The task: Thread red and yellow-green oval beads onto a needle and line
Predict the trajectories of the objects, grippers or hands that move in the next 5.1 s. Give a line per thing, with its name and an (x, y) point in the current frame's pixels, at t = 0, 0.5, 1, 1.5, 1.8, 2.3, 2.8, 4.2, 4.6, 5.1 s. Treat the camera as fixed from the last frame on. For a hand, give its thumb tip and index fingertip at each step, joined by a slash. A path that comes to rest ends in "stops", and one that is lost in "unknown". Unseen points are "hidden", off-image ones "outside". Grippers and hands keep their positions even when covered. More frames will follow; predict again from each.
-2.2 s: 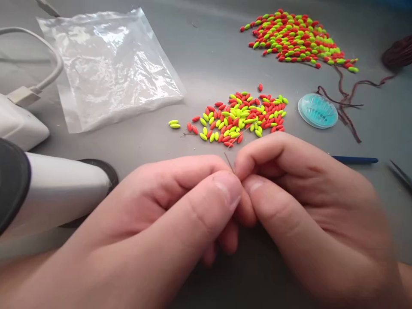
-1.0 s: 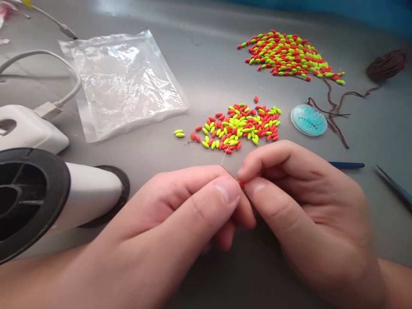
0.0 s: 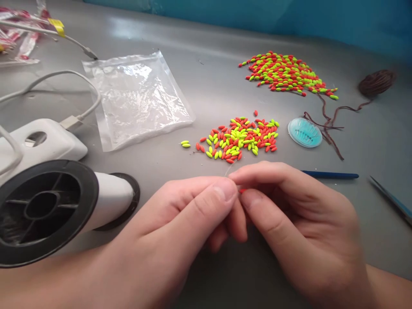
red oval bead: (243, 191) hidden hidden hidden hidden (243, 173) hidden hidden hidden hidden
line strung with red and yellow-green beads: hidden (189, 249) (200, 240) (191, 251) (186, 258) (183, 258) (193, 254) hidden hidden hidden
left hand: (236, 156)/(248, 208) (222, 174)/(234, 231) (234, 175)/(253, 219) (252, 188)/(240, 223) (236, 182)/(241, 221) (241, 179)/(234, 215) (241, 199)/(230, 224) (237, 193)/(213, 236) stops
right hand: (242, 192)/(231, 189) (234, 193)/(227, 201) (249, 175)/(243, 195) (247, 178)/(241, 192) (240, 180)/(232, 179) (239, 176)/(236, 172) (243, 177)/(239, 175) (243, 187)/(244, 192) (245, 186)/(247, 191) (243, 189)/(245, 194)

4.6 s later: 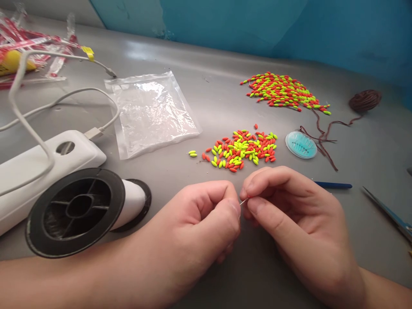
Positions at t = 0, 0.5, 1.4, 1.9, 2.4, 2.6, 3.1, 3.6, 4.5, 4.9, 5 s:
left hand: (242, 200)/(220, 238) (242, 201)/(220, 239) (244, 202)/(223, 240) (242, 205)/(221, 242) (249, 204)/(225, 241) (245, 200)/(223, 238) (242, 201)/(220, 239) (272, 193)/(242, 218) (246, 202)/(222, 240) (245, 204)/(222, 242) (246, 206)/(222, 241)
right hand: (248, 193)/(250, 197) (246, 196)/(248, 201) (249, 197)/(249, 202) (250, 199)/(250, 204) (252, 201)/(253, 204) (250, 200)/(252, 205) (252, 199)/(252, 204) (250, 200)/(252, 203) (251, 196)/(251, 198) (252, 199)/(251, 201) (253, 199)/(251, 201)

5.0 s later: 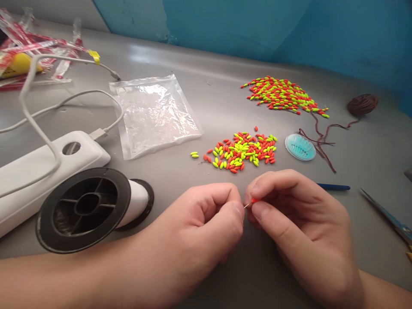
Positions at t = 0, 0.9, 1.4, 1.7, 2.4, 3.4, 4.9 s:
thin metal needle: (247, 205) (252, 209) hidden hidden hidden hidden (266, 198)
red oval bead: (255, 200) (256, 198) (257, 197) (240, 205) (233, 213) hidden hidden
left hand: (247, 205)/(224, 239) (263, 231)/(248, 247) (233, 221)/(245, 211) (228, 219)/(237, 201) (225, 224)/(237, 216) (218, 226)/(231, 216) (238, 208)/(240, 214)
right hand: (253, 199)/(252, 200) (252, 189)/(248, 194) (243, 200)/(248, 211) (233, 207)/(235, 213) (228, 216)/(240, 225) (224, 215)/(243, 229) (238, 199)/(255, 217)

